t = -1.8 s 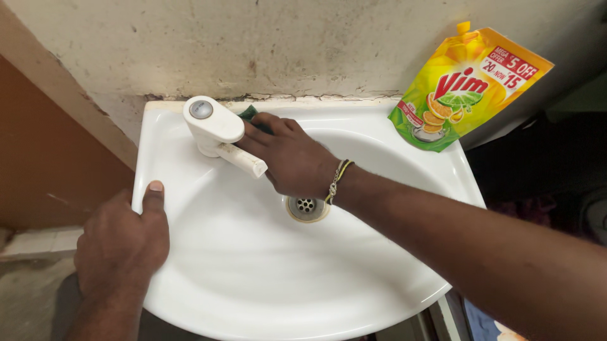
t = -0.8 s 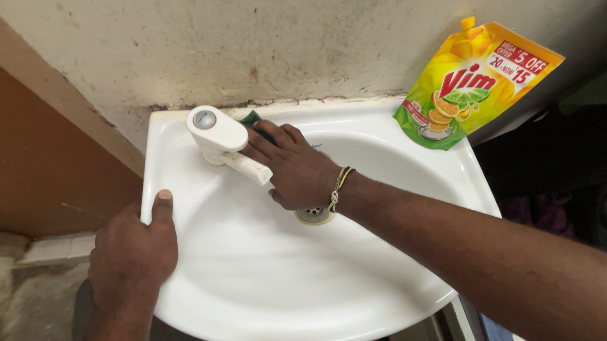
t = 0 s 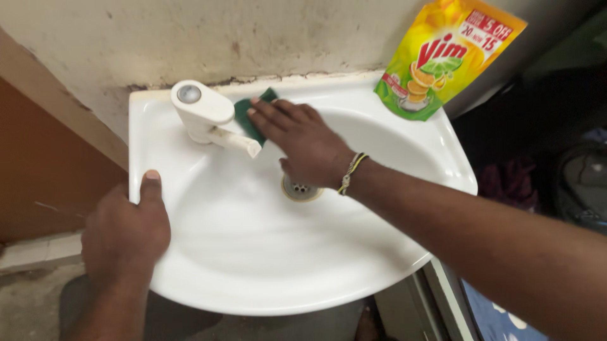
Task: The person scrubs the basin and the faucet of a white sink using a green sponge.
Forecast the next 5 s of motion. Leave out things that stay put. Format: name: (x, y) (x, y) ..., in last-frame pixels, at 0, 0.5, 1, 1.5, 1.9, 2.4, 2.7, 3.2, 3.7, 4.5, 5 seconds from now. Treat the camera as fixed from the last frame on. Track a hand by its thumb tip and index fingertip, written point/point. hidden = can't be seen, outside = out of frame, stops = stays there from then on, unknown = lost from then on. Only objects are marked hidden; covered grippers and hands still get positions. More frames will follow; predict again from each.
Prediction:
green scouring sponge: (254, 114) (248, 116) (241, 108) (235, 100) (211, 100) (235, 99) (314, 106) (307, 112) (307, 114) (249, 130) (237, 109)
right hand: (289, 165)/(251, 111) (283, 157)/(238, 111) (263, 145)/(217, 120) (266, 150)/(227, 125) (256, 124)/(240, 119) (247, 141)/(224, 117) (317, 140)/(314, 130) (308, 126)/(303, 97) (310, 124)/(316, 94) (262, 139)/(246, 115) (252, 134)/(229, 117)

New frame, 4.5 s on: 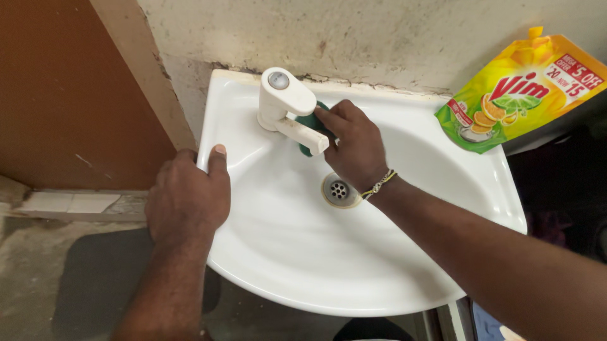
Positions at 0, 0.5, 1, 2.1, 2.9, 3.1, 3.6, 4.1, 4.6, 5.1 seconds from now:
green scouring sponge: (312, 125) (306, 103) (388, 120) (469, 175) (470, 177) (472, 187) (433, 261) (265, 274) (232, 206) (265, 156)
left hand: (216, 153)/(196, 169) (216, 151)/(199, 165) (212, 150)/(194, 163) (217, 149)/(198, 161) (216, 153)/(197, 168) (214, 153)/(195, 167) (213, 153)/(194, 164) (208, 143)/(195, 163) (188, 135)/(193, 149) (201, 134)/(195, 154)
right hand: (321, 136)/(313, 110) (314, 129)/(298, 108) (386, 137)/(386, 111) (466, 187)/(478, 161) (468, 189)/(480, 158) (470, 199)/(476, 172) (463, 287)/(430, 247) (287, 297)/(266, 255) (220, 210)/(241, 199) (269, 144)/(278, 169)

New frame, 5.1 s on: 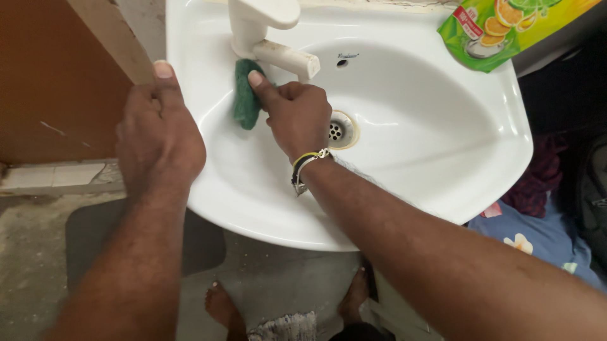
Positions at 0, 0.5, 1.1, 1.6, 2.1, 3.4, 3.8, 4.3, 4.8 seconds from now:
green scouring sponge: (248, 93) (249, 89) (254, 83) (257, 81) (255, 79) (257, 81) (257, 80) (258, 83) (258, 87)
left hand: (164, 63)/(164, 95) (171, 67)/(162, 98) (181, 68)/(159, 99) (185, 68)/(156, 95) (184, 69)/(157, 99) (184, 72)/(155, 99) (187, 72)/(155, 101) (192, 71)/(156, 99) (192, 74)/(160, 101)
right hand: (250, 77)/(264, 110) (251, 76)/(268, 83) (251, 71)/(280, 62) (253, 70)/(306, 46) (251, 69)/(303, 39) (254, 64)/(298, 35) (253, 60)/(296, 30) (258, 62)/(311, 29) (259, 67)/(303, 30)

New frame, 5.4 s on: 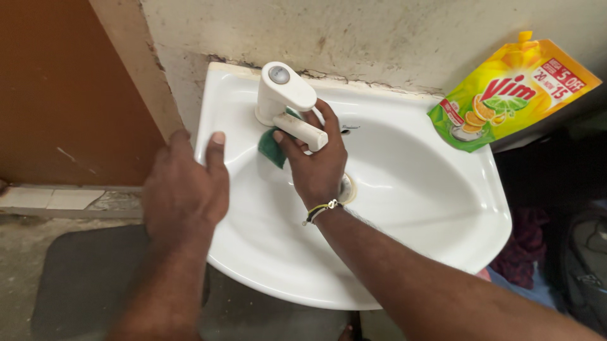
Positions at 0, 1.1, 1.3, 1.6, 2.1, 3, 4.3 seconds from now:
green scouring sponge: (276, 142) (282, 137) (279, 143) (278, 139) (276, 138) (305, 125) (327, 97)
left hand: (218, 141)/(182, 141) (252, 169)/(221, 120) (250, 171)/(222, 118) (250, 171)/(223, 118) (247, 182)/(242, 124) (254, 182)/(245, 130) (254, 180)/(246, 131)
right hand: (276, 136)/(312, 101) (285, 135)/(310, 121) (277, 132)/(310, 124) (275, 136)/(283, 132) (269, 134)/(276, 127) (294, 131)/(308, 100) (331, 131)/(320, 100)

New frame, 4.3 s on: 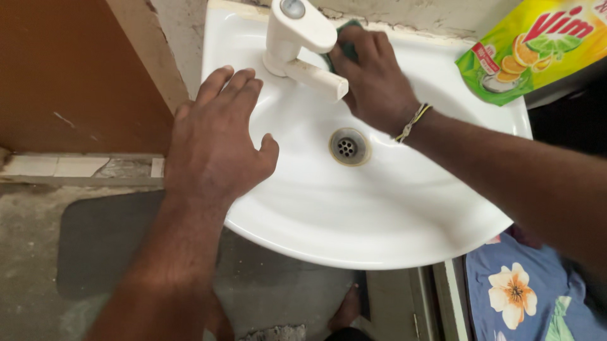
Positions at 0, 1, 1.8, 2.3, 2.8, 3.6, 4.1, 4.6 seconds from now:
green scouring sponge: (341, 45) (419, 59) (424, 57) (364, 95) (422, 60) (395, 60) (349, 30) (327, 65)
right hand: (345, 87)/(333, 48) (386, 126)/(420, 52) (379, 130)/(421, 57) (334, 161)/(358, 95) (379, 109)/(421, 59) (394, 81)/(393, 57) (356, 41)/(350, 23) (332, 97)/(317, 65)

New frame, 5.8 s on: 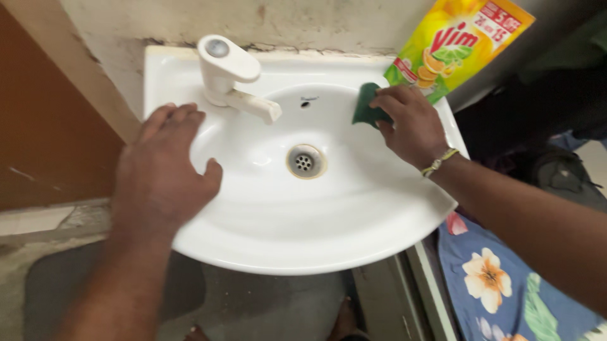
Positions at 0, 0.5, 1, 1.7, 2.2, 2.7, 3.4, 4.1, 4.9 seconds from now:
green scouring sponge: (370, 105) (424, 183) (387, 217) (245, 246) (188, 201) (202, 142) (191, 165) (233, 240) (353, 222)
left hand: (212, 160)/(199, 113) (208, 163)/(190, 110) (209, 164)/(190, 111) (214, 146)/(193, 116) (199, 135)/(179, 94) (204, 142)/(186, 100) (204, 135)/(188, 105) (202, 128)/(190, 106) (206, 144)/(193, 107)
right hand: (380, 124)/(375, 107) (441, 190)/(423, 171) (400, 228)/(386, 215) (244, 253)/(267, 241) (185, 198)/(200, 198) (204, 124)/(225, 149) (199, 149)/(210, 161) (236, 253)/(231, 221) (379, 251)/(345, 217)

